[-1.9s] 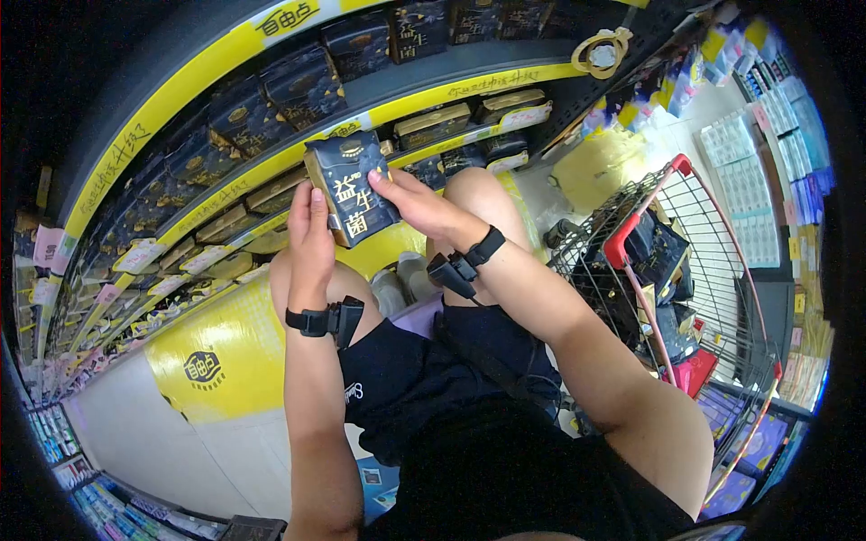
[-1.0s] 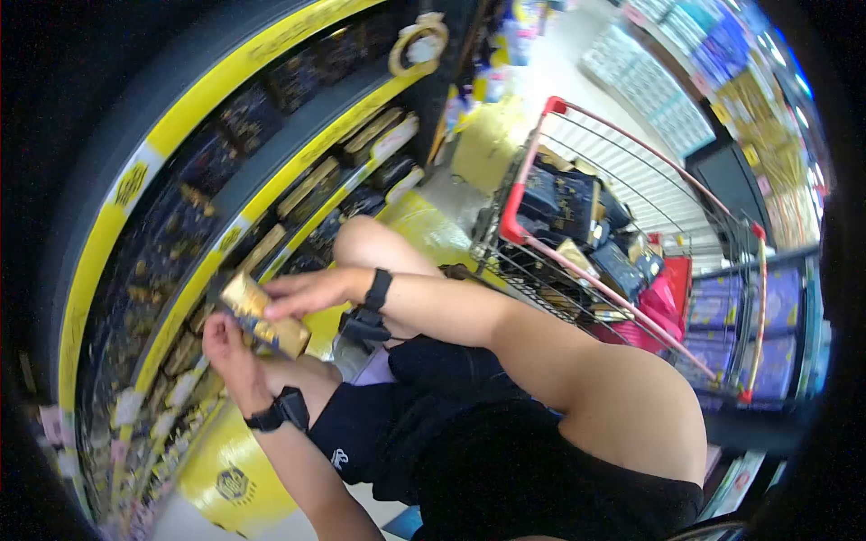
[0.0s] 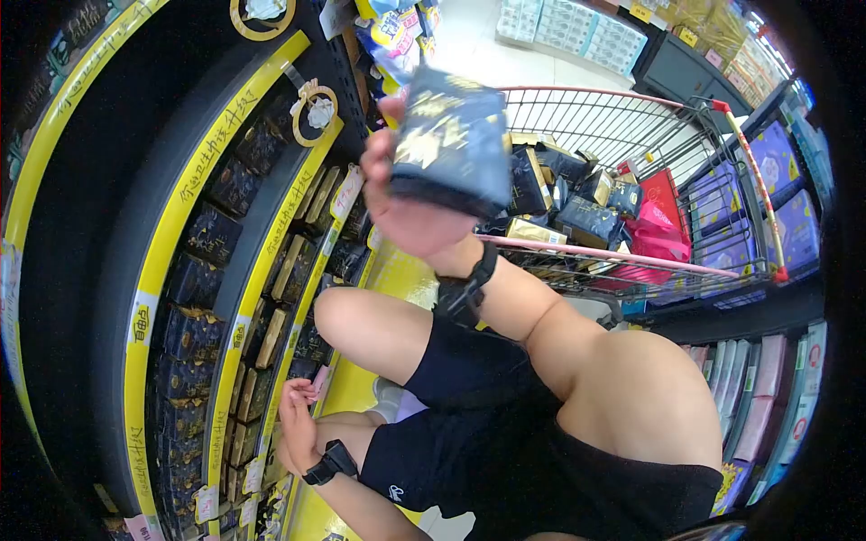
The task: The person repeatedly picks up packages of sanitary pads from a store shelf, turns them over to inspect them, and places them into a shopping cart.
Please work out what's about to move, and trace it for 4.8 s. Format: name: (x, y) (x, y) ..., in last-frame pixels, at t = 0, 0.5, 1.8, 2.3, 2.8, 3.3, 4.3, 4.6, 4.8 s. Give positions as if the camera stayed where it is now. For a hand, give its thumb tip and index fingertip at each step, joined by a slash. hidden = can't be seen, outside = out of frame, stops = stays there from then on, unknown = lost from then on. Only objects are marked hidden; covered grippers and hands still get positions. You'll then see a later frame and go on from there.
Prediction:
navy and gold sanitary pad pack: (451, 143) (494, 153) stops
navy and gold sanitary pad pack: (193, 281) (193, 281) (194, 335) (241, 391) (255, 382) (256, 353) (275, 382) (261, 369) (261, 364)
left hand: (292, 385)/(309, 385) (309, 379)/(321, 377) (310, 408)/(305, 403) (270, 410)/(249, 406) (275, 402)/(236, 409) (273, 390)/(239, 388) (296, 391)/(229, 391) (283, 392)/(230, 393) (275, 394)/(236, 392)
right hand: (470, 134)/(392, 100) (481, 139)/(418, 166) (214, 342)/(186, 331) (230, 394)/(211, 374) (239, 383)/(217, 352) (239, 347)/(231, 335) (260, 384)/(251, 374) (249, 353)/(235, 333) (247, 352)/(231, 330)

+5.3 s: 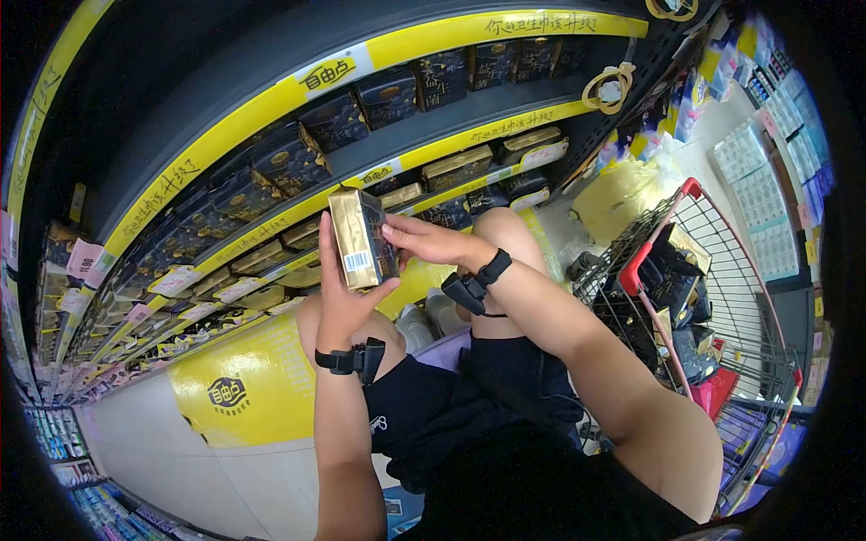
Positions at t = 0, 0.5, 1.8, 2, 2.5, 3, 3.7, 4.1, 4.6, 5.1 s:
navy and gold sanitary pad pack: (363, 239) (381, 231) (388, 255) (387, 253) (393, 241) (365, 243) (373, 255) (376, 257) (373, 264) (366, 257)
left hand: (402, 281)/(328, 213) (401, 280)/(361, 214) (406, 288)/(358, 222) (404, 286)/(352, 219) (412, 274)/(356, 210) (405, 275)/(334, 215) (409, 297)/(340, 218) (418, 297)/(344, 222) (413, 305)/(333, 224) (397, 284)/(327, 223)
right hand: (380, 228)/(365, 226) (396, 205)/(381, 193) (380, 240)/(370, 224) (383, 243)/(373, 221) (391, 232)/(375, 206) (382, 246)/(363, 233) (387, 229)/(371, 236) (386, 228)/(370, 243) (385, 239)/(371, 250) (399, 316)/(366, 208)

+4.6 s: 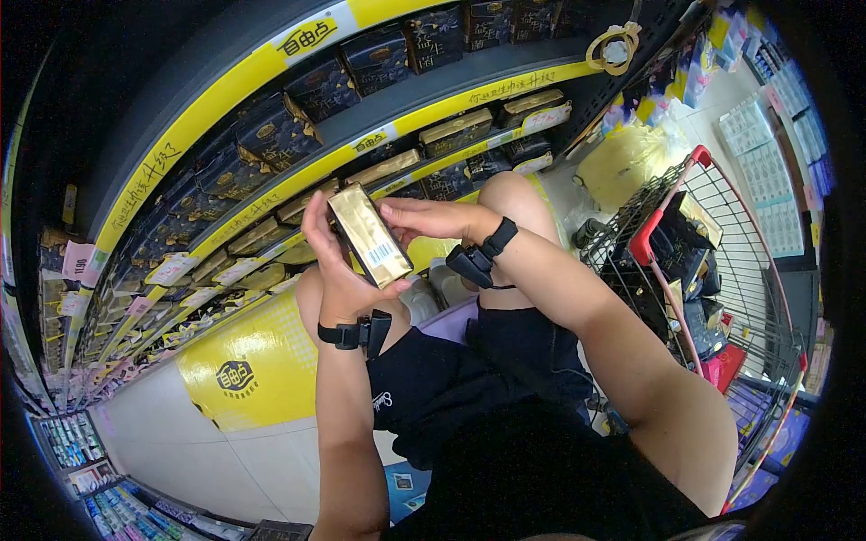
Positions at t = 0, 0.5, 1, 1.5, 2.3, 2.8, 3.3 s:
navy and gold sanitary pad pack: (368, 235) (360, 229) (365, 214) (373, 209) (390, 208) (370, 222) (378, 230)
left hand: (412, 278)/(322, 196) (394, 256)/(316, 195) (415, 264)/(323, 183) (405, 254)/(326, 181) (423, 272)/(327, 182) (415, 263)/(321, 185) (421, 275)/(328, 189)
right hand: (380, 208)/(367, 221) (399, 290)/(357, 177) (394, 270)/(366, 168) (397, 249)/(367, 159) (413, 276)/(369, 212) (392, 245)/(367, 168) (390, 261)/(358, 212)

